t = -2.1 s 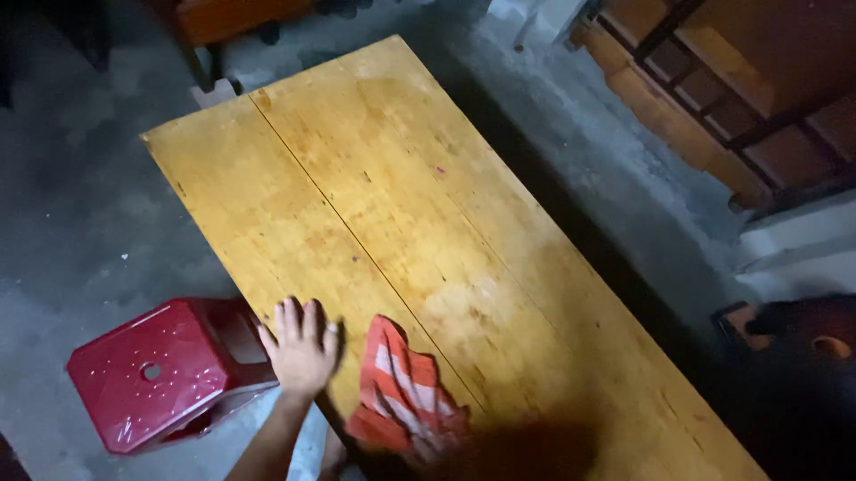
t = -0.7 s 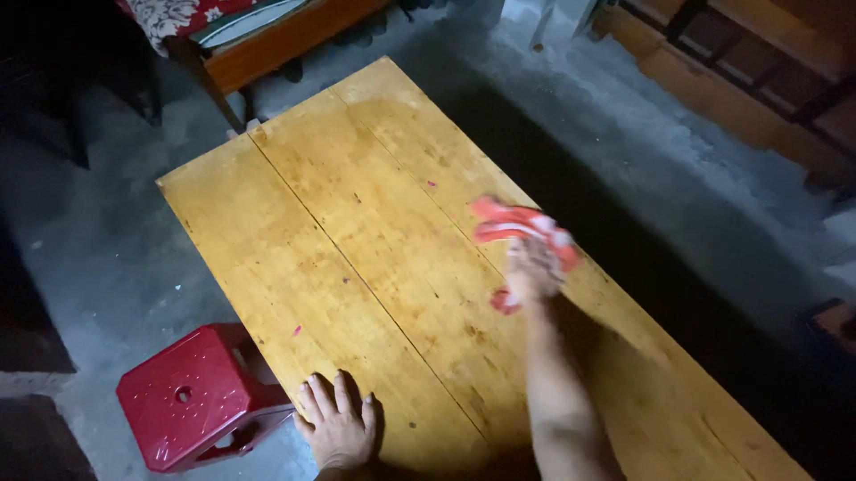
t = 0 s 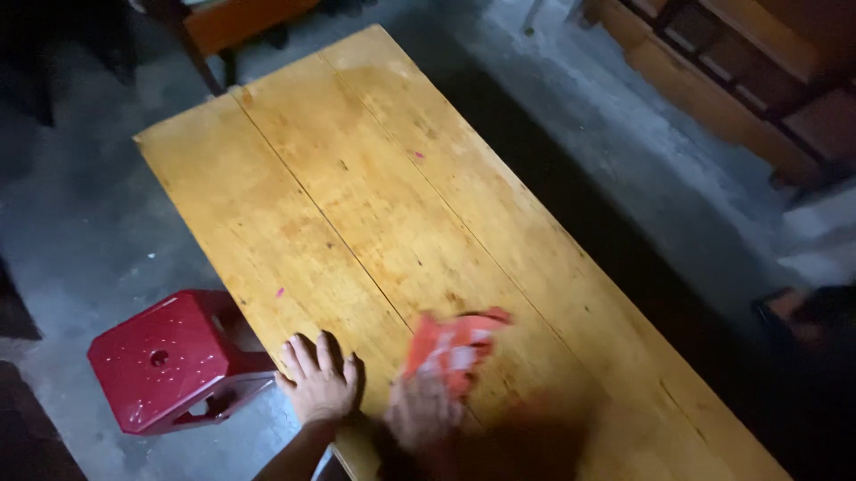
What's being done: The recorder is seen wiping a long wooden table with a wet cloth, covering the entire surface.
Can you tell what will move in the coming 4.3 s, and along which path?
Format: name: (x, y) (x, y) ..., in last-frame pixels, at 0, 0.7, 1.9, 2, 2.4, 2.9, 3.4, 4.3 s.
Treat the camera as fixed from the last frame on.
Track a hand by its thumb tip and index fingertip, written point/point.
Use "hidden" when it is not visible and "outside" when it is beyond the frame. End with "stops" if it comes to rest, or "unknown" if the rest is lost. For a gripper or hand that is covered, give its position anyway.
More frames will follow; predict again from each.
red and white striped cloth: (451, 354) (514, 304) (541, 377) (505, 386) outside (582, 439) (594, 472) (525, 375)
left hand: (351, 359)/(320, 333) (345, 366)/(306, 341) (343, 361)/(308, 334) (349, 366)/(317, 337) outside/(420, 438) outside/(417, 442) outside/(417, 442) (427, 426)/(411, 355)
right hand: (403, 407)/(421, 378) (492, 290)/(526, 278) (506, 374)/(531, 355) (465, 393)/(486, 367) outside (501, 431)/(515, 406) outside (503, 389)/(522, 366)

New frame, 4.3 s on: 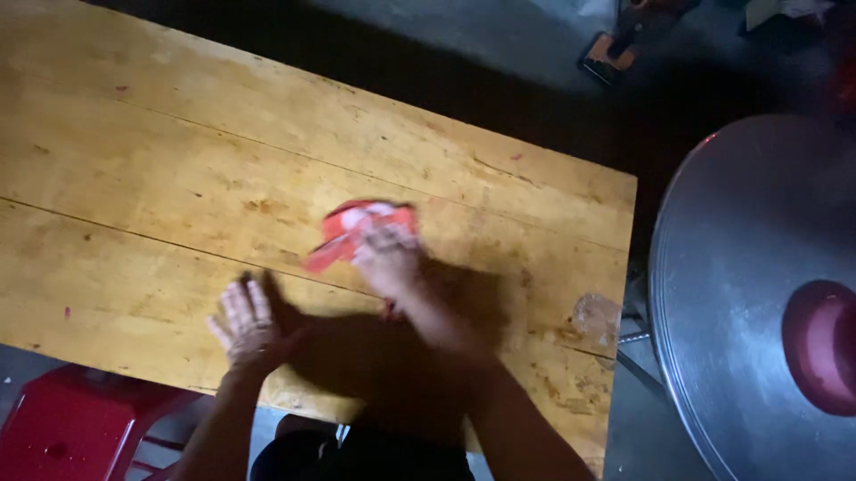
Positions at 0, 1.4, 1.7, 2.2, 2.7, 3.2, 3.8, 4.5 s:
red and white striped cloth: (368, 237) (242, 214) (265, 242) (263, 240) (280, 234) (209, 219) (228, 218) (242, 207)
left hand: (308, 329)/(249, 281) (310, 353)/(258, 294) (297, 344)/(257, 291) (305, 341)/(259, 289) (141, 299)/(76, 271) (92, 282)/(12, 256) (155, 280)/(88, 238) (160, 284)/(97, 247)
right hand: (356, 259)/(360, 230) (237, 267)/(227, 240) (250, 290)/(248, 263) (253, 290)/(249, 262) (277, 274)/(268, 254) (210, 267)/(184, 247) (220, 259)/(214, 236) (261, 227)/(266, 201)

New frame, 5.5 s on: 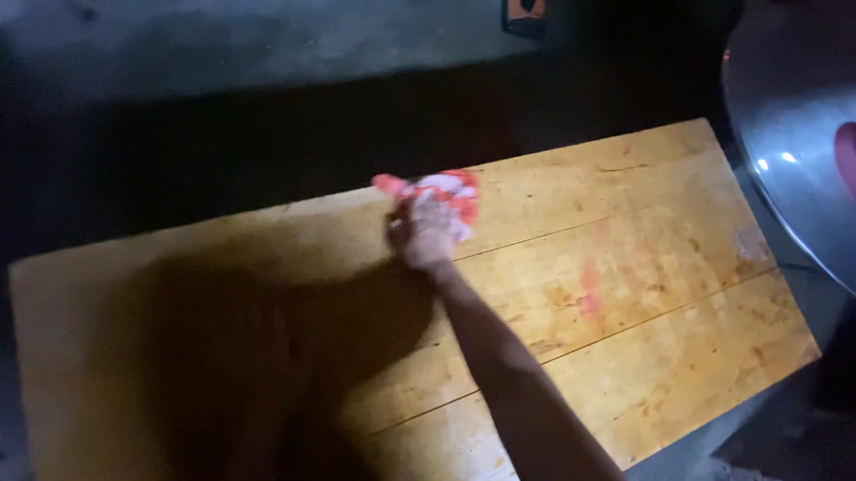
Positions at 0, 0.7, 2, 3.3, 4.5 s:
red and white striped cloth: (435, 200) (493, 252) (441, 315) (391, 379) (307, 479)
left hand: (291, 330)/(255, 299) (275, 326)/(235, 291) (306, 391)/(286, 346) (321, 408)/(316, 367) outside/(315, 443)
right hand: (393, 227)/(415, 191) (451, 278)/(471, 248) (415, 346)/(438, 313) (372, 380)/(367, 373) outside/(330, 449)

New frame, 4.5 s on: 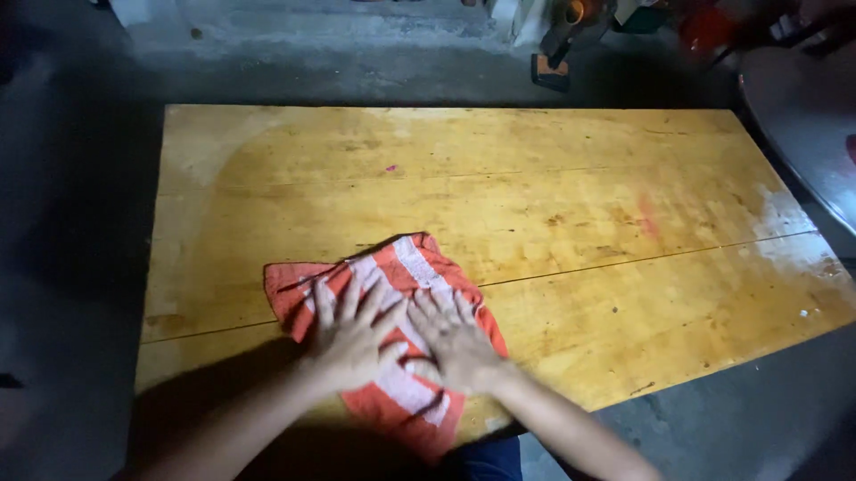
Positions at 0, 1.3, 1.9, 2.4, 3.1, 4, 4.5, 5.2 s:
red and white striped cloth: (391, 331) (336, 276) (227, 366) (243, 238) (281, 118) (89, 118) (275, 126) (348, 220)
left hand: (402, 348)/(398, 299) (343, 330)/(328, 270) (273, 403)/(217, 353) (261, 228)/(223, 188) (319, 115)/(294, 81) (127, 69)/(133, 73) (318, 117)/(305, 120) (310, 216)/(312, 209)
right hand: (407, 371)/(412, 308) (369, 324)/(363, 278) (265, 380)/(232, 344) (347, 251)/(348, 215) (352, 240)/(362, 207) (351, 240)/(363, 205) (353, 236)/(364, 202) (335, 241)/(349, 188)

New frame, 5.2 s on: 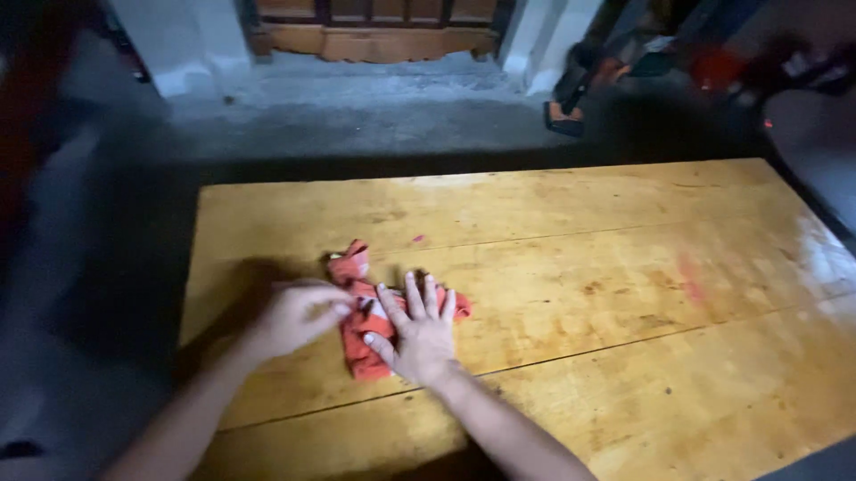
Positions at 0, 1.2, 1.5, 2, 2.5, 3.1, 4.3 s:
red and white striped cloth: (381, 314) (335, 333) (331, 333) (333, 331) (258, 368) (269, 277) (345, 225)
left hand: (343, 311)/(345, 301) (250, 292)/(229, 266) (248, 293)/(226, 268) (246, 291)/(224, 267) (184, 282)/(193, 271) (222, 304)/(207, 279) (239, 295)/(207, 268)
right hand: (367, 337)/(384, 281) (312, 377)/(308, 326) (310, 374)/(307, 322) (308, 371)/(310, 318) (248, 419)/(251, 363) (238, 320)/(227, 273) (325, 264)/(335, 230)

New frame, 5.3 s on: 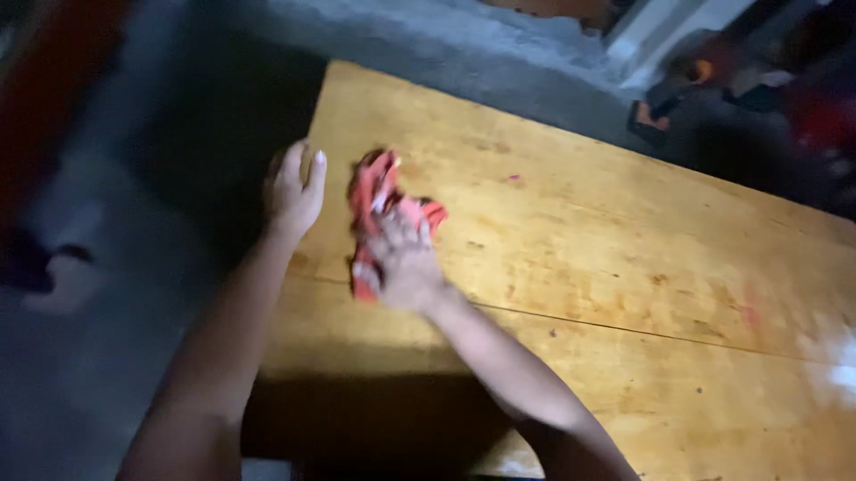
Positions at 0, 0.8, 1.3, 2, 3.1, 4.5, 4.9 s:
red and white striped cloth: (385, 218) (304, 249) (342, 290) (406, 361) (511, 397) (573, 267) (565, 247)
left hand: (323, 159)/(304, 143) (170, 347)/(227, 304) (285, 363)/(261, 301) (388, 351)/(378, 285) (500, 326)/(497, 277) (537, 325)/(533, 264) (579, 288)/(580, 266)
right hand: (358, 271)/(368, 233) (289, 290)/(299, 245) (352, 324)/(350, 287) (420, 420)/(401, 397) (506, 465)/(503, 419) (568, 287)/(567, 261) (594, 282)/(614, 268)

